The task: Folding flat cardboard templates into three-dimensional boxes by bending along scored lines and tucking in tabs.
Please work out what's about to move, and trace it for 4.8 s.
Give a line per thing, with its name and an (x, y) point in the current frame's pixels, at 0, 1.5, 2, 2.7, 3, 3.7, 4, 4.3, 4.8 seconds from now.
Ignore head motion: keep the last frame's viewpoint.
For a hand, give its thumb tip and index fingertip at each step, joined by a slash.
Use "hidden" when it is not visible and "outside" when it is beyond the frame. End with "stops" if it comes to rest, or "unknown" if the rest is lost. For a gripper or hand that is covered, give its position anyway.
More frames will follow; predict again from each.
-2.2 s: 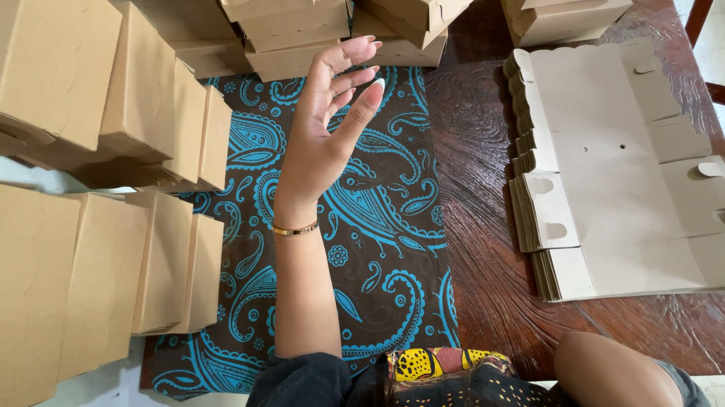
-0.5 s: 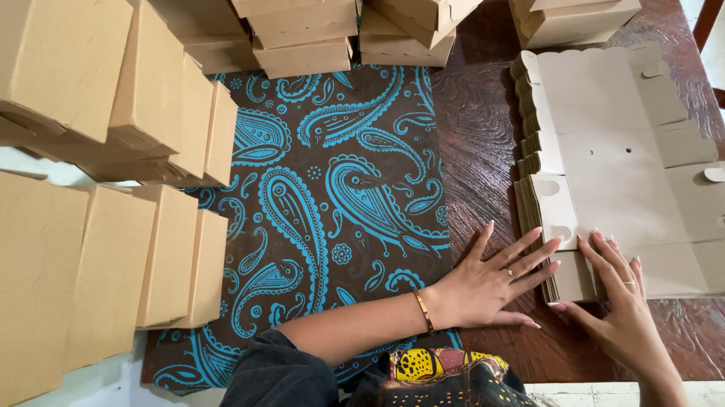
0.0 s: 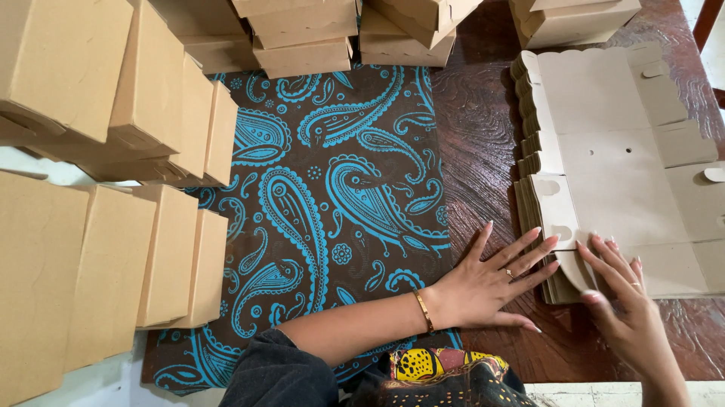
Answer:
brown cardboard box template with scalloped edge: (623, 173) hidden (492, 189) (414, 192) (413, 189) (414, 201) (411, 224) stops
left hand: (534, 330)/(559, 262) (537, 323)/(554, 259) (420, 199)/(417, 159) (361, 289)/(357, 227) (354, 262)/(349, 236) (339, 277)/(353, 247) (338, 265)/(322, 244) (353, 258)/(312, 209) (394, 274)/(389, 228)

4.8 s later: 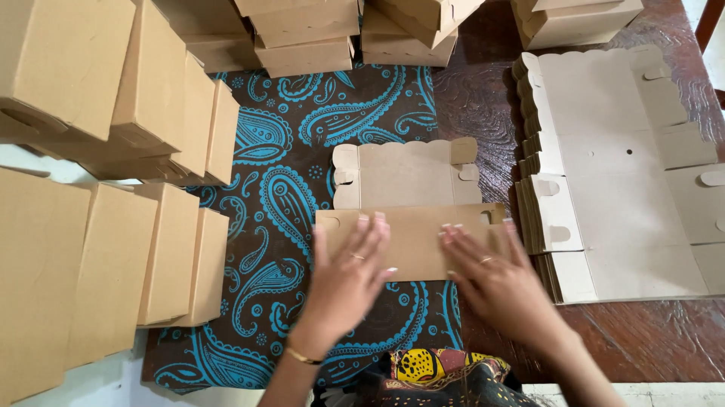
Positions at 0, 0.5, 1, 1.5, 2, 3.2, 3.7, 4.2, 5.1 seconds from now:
brown cardboard box template with scalloped edge: (410, 220) (411, 225) (427, 245) (418, 240) (413, 243) (409, 191) (406, 179) stops
left hand: (394, 272)/(389, 226) (344, 282)/(344, 232) (327, 264)/(331, 255) (366, 259)/(332, 236) (414, 324)/(396, 236) (326, 274)/(340, 279) (398, 289)/(386, 247) (402, 286)/(348, 225) (403, 290)/(392, 236)
right hand: (452, 277)/(438, 236) (495, 274)/(484, 233) (512, 267)/(525, 263) (473, 249)/(516, 204) (431, 330)/(431, 244) (515, 281)/(510, 283) (462, 308)/(449, 297) (450, 279)/(508, 214) (448, 273)/(482, 224)

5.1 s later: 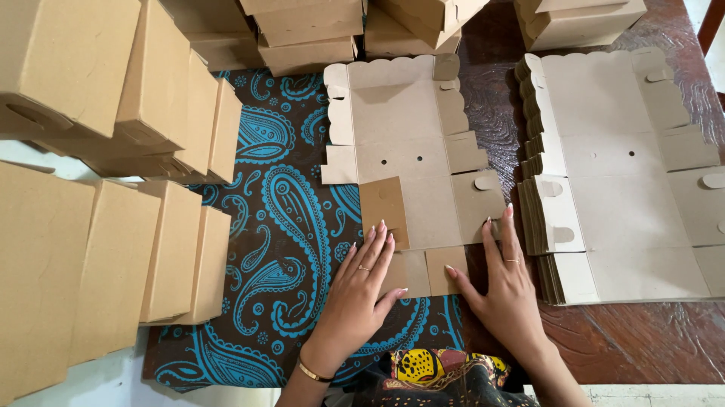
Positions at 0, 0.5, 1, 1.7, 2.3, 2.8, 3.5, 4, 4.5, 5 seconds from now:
brown cardboard box template with scalloped edge: (404, 177) (404, 177) (404, 178) (403, 178) (407, 181) (414, 205) (410, 206) (417, 220) (420, 226) (418, 228)
left hand: (405, 289)/(395, 236) (404, 291)/(395, 237) (405, 290)/(396, 237) (405, 290)/(395, 237) (415, 310)/(399, 242) (413, 294)/(409, 266) (424, 305)/(393, 230) (417, 324)/(401, 242) (391, 269)/(394, 239) (393, 270)/(368, 220)
right hand: (450, 273)/(484, 224) (435, 281)/(419, 243) (428, 278)/(444, 232) (419, 287)/(444, 230) (410, 317)/(420, 239) (447, 290)/(450, 280) (429, 279)/(442, 220) (461, 318)/(432, 256) (457, 263)/(473, 250) (460, 258)/(462, 229)

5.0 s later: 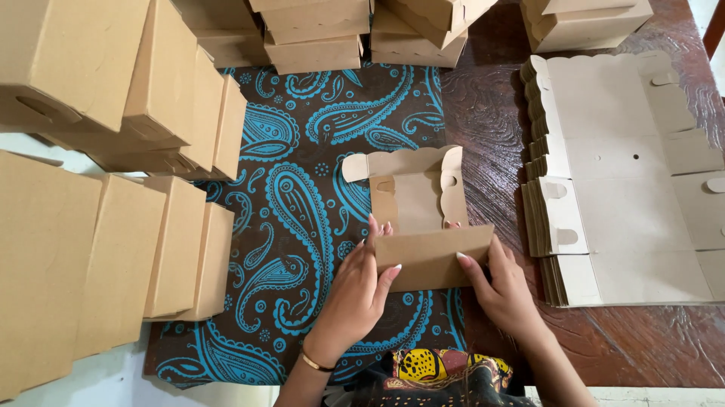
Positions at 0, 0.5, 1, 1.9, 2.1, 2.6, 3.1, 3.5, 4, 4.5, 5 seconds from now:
brown cardboard box template with scalloped edge: (421, 228) (419, 228) (425, 258) (415, 205) (413, 211) (411, 218) (419, 217) (417, 226) (410, 217) stops
left hand: (397, 270)/(372, 220) (396, 267)/(379, 224) (398, 296)/(381, 217) (381, 238)/(367, 237) (384, 236)/(359, 198) (413, 277)/(399, 223) (415, 153)/(399, 152) (396, 172)/(388, 121) (459, 148)/(425, 118) (436, 118)/(440, 106) (450, 122)/(460, 108)
right hand: (464, 259)/(466, 230) (442, 303)/(454, 224) (461, 312)/(454, 264) (460, 240)/(471, 236) (451, 240)/(467, 231) (441, 274)/(438, 229) (466, 174)/(486, 149) (453, 169)/(478, 133) (452, 155)/(480, 110) (456, 166)/(480, 121) (483, 137)/(495, 134)

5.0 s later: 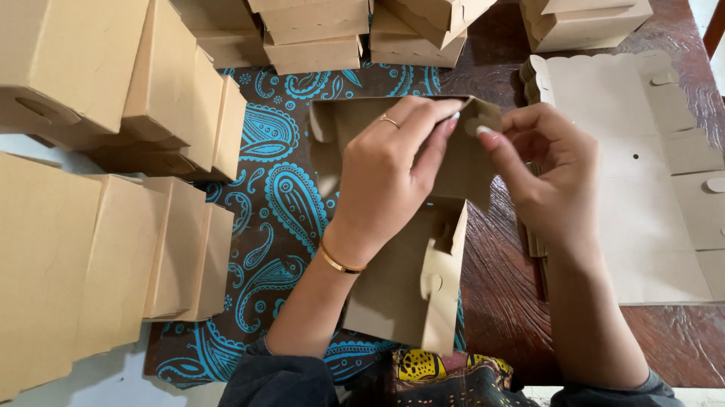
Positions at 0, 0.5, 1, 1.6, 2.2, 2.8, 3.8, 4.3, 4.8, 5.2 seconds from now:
brown cardboard box template with scalloped edge: (410, 215) (420, 217) (422, 215) (415, 213) (419, 215) (488, 193) (500, 183) (500, 190) (499, 190) (493, 190)
left hand: (449, 122)/(459, 107) (476, 145)/(478, 113) (480, 151)/(484, 110) (454, 128)/(470, 105) (482, 139)/(482, 116) (454, 131)/(446, 78) (469, 132)/(454, 141) (479, 133)/(457, 146) (474, 133)/(457, 149) (471, 130)/(455, 141)
right hand: (483, 136)/(494, 133) (507, 118)/(519, 141) (504, 118)/(516, 143) (508, 123)/(510, 120) (500, 131)/(520, 82) (574, 78)/(577, 62) (511, 115)/(514, 125) (491, 135)/(497, 138) (494, 135)/(495, 134) (484, 142)/(484, 127)

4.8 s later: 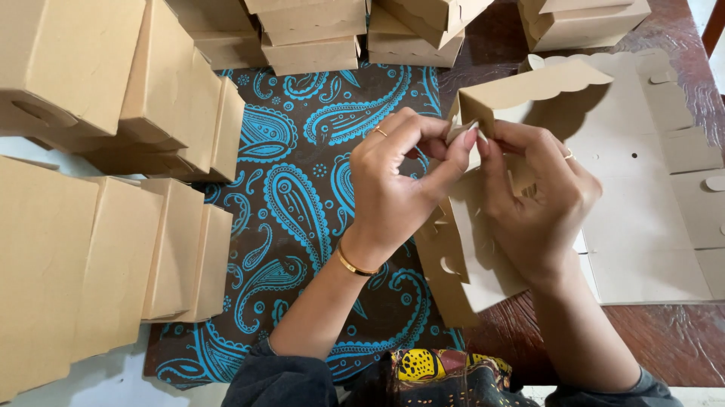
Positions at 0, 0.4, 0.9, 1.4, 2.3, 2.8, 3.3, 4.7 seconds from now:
brown cardboard box template with scalloped edge: (496, 190) (490, 190) (482, 192) (480, 194) (470, 203) (470, 203) (473, 203) (490, 187)
left hand: (471, 133)/(453, 149) (467, 130)/(452, 141) (468, 131)/(454, 149) (472, 136)/(462, 133) (459, 123)/(471, 85) (460, 127)/(475, 71) (449, 150)/(477, 76) (422, 109)/(437, 91)
right hand: (491, 135)/(492, 134) (480, 142)/(481, 126) (489, 140)/(491, 116) (493, 132)/(495, 108) (470, 159)/(469, 104) (470, 169)/(462, 113) (478, 172)/(459, 111) (467, 203)/(468, 121)

